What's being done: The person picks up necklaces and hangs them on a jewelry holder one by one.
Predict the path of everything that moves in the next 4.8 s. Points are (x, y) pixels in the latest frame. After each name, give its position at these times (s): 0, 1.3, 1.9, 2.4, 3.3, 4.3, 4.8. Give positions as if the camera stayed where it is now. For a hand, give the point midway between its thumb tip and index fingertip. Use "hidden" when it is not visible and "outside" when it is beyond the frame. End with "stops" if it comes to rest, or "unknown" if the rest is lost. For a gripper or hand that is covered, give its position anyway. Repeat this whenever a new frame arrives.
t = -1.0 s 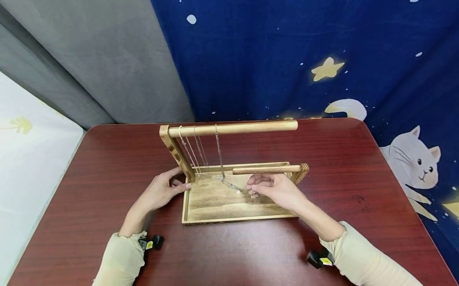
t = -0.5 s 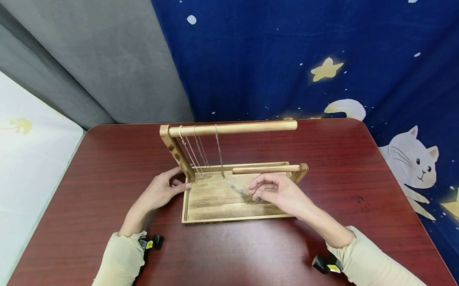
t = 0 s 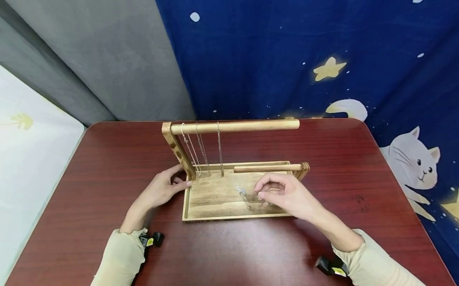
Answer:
silver chain necklace with pendant: (247, 199) (290, 189) (313, 181) (320, 172) (309, 147) (293, 134) (278, 135)
right hand: (253, 194) (295, 184) (322, 173) (329, 163) (314, 131) (298, 114) (281, 116)

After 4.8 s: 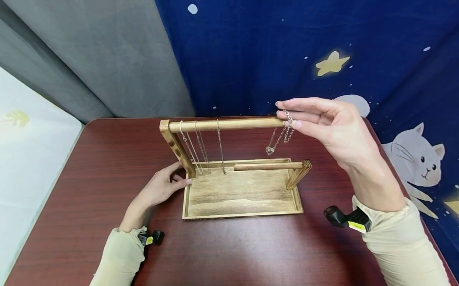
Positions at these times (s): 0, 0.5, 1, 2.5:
silver chain necklace with pendant: (280, 133) (262, 138) (250, 141) (240, 142)
right hand: (283, 113) (265, 118) (249, 122) (248, 141)

